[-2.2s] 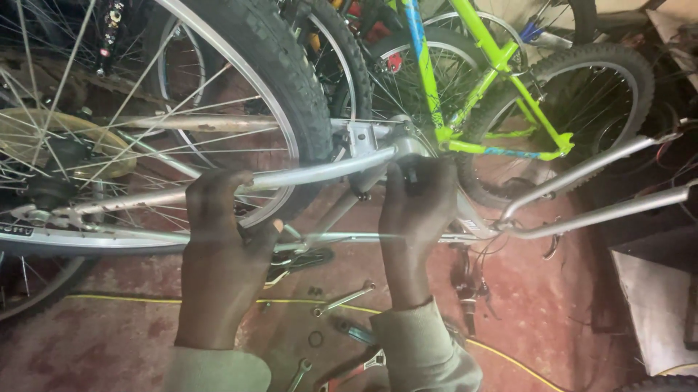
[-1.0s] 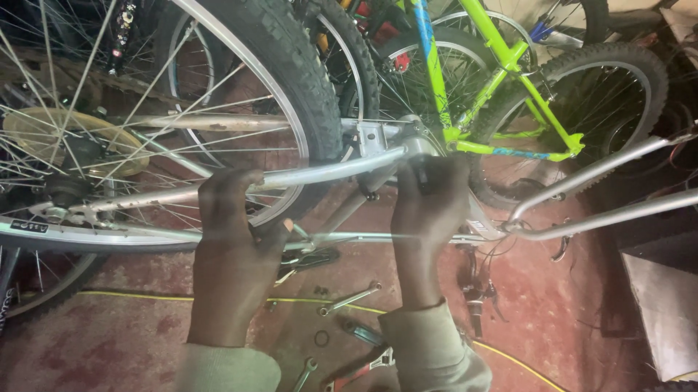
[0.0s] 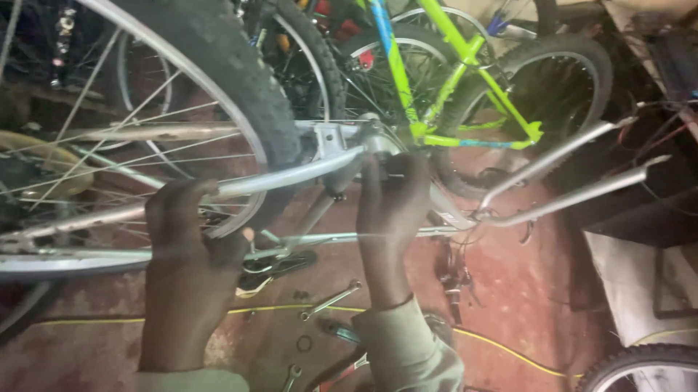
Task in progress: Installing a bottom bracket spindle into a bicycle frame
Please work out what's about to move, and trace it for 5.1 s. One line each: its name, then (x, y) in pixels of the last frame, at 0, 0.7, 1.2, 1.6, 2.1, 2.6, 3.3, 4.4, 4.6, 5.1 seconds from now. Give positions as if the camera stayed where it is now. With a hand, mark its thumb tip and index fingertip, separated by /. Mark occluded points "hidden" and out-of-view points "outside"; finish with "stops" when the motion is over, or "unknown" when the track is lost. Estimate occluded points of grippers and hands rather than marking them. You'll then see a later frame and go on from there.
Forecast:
right hand: (371, 158)/(386, 169) (367, 159)/(383, 171) (367, 152)/(388, 171) (367, 160)/(387, 163) (366, 165)/(380, 167) (366, 173)/(375, 162) (364, 162)/(380, 167) (370, 172)/(378, 163) (367, 164)/(379, 164) (369, 171)/(378, 159)

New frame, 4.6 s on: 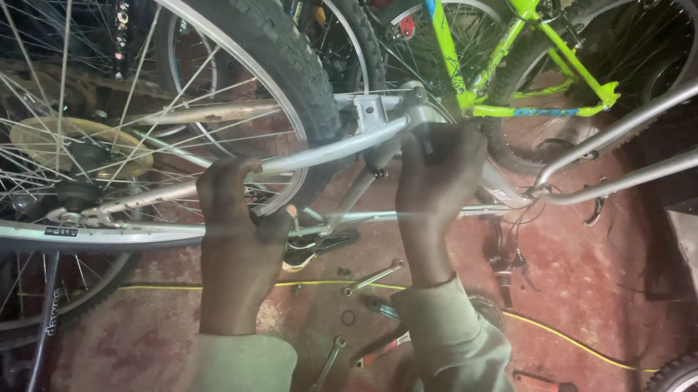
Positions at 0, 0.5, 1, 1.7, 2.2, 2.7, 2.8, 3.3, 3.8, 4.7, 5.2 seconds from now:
right hand: (410, 137)/(423, 137) (412, 146)/(422, 132) (411, 132)/(425, 142) (412, 127)/(435, 151) (404, 142)/(434, 129) (409, 145)/(437, 135) (410, 136)/(429, 145) (411, 138)/(429, 133) (412, 142)/(414, 136) (409, 143)/(416, 144) (410, 137)/(433, 136)

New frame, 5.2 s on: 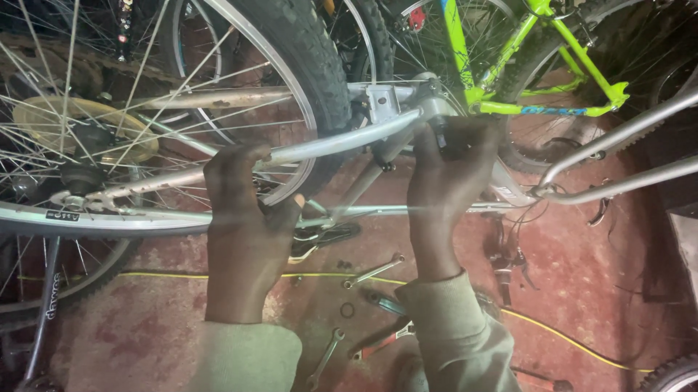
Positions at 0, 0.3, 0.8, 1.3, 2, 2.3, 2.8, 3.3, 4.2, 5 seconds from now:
right hand: (425, 129)/(448, 129) (424, 138)/(432, 132) (425, 139)/(437, 127) (424, 129)/(442, 128) (430, 111)/(446, 142) (420, 130)/(454, 130) (420, 133)/(448, 136) (425, 129)/(451, 133) (424, 124)/(456, 131) (424, 120)/(452, 135)

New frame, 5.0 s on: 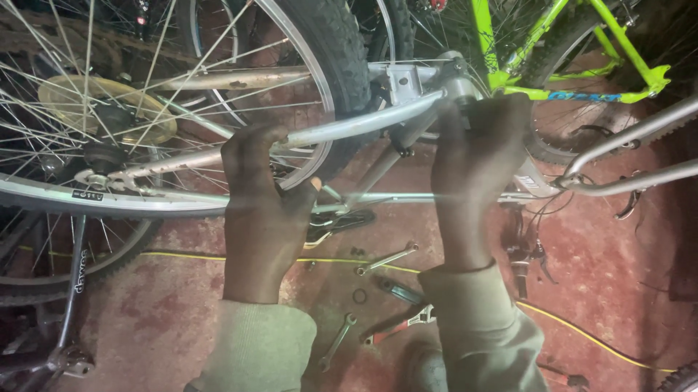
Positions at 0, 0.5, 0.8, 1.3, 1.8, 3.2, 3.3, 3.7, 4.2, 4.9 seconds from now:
right hand: (447, 100)/(477, 116) (448, 120)/(460, 115) (454, 124)/(466, 106) (451, 119)/(456, 109) (451, 112)/(482, 104) (441, 111)/(500, 87) (444, 105)/(504, 85) (441, 121)/(485, 88) (436, 117)/(473, 101) (443, 121)/(455, 110)

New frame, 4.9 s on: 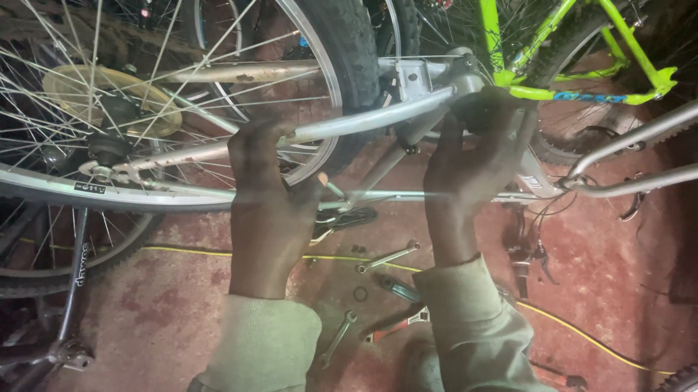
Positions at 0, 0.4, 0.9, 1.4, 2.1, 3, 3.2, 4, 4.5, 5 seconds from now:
left hand: (315, 183)/(296, 129) (315, 184)/(296, 130) (314, 186)/(297, 130) (318, 183)/(300, 130) (318, 184)/(298, 130) (315, 179)/(303, 129) (317, 182)/(302, 130) (310, 151)/(291, 132) (298, 149)/(286, 136) (312, 147)/(288, 134)
right hand: (453, 116)/(466, 105) (448, 108)/(468, 110) (455, 116)/(468, 113) (458, 109)/(468, 117) (457, 104)/(459, 115) (462, 107)/(498, 113) (467, 117)/(536, 69) (456, 113)/(495, 119) (465, 95)/(490, 113) (458, 114)/(475, 110)

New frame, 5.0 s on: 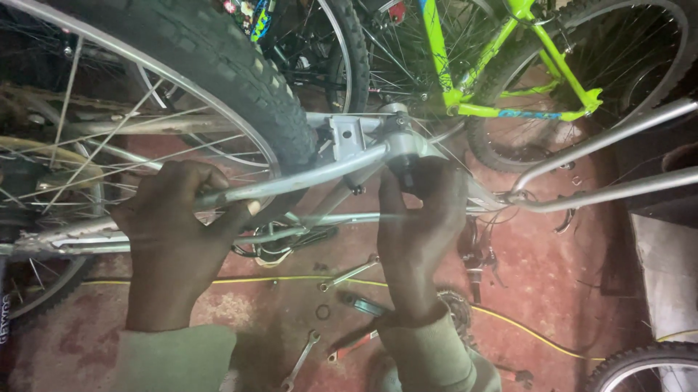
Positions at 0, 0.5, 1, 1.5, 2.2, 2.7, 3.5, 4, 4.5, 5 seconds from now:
left hand: (247, 203)/(219, 194) (262, 190)/(224, 190) (251, 177)/(226, 188) (249, 180)/(225, 188) stops
right hand: (389, 174)/(403, 173) (391, 167)/(415, 164) (404, 158)/(413, 174) (408, 158)/(415, 174) (420, 163)/(416, 166) (399, 158)/(404, 186) (401, 156)/(383, 180) (409, 156)/(390, 199) (427, 151)/(397, 181) (409, 155)/(394, 137)

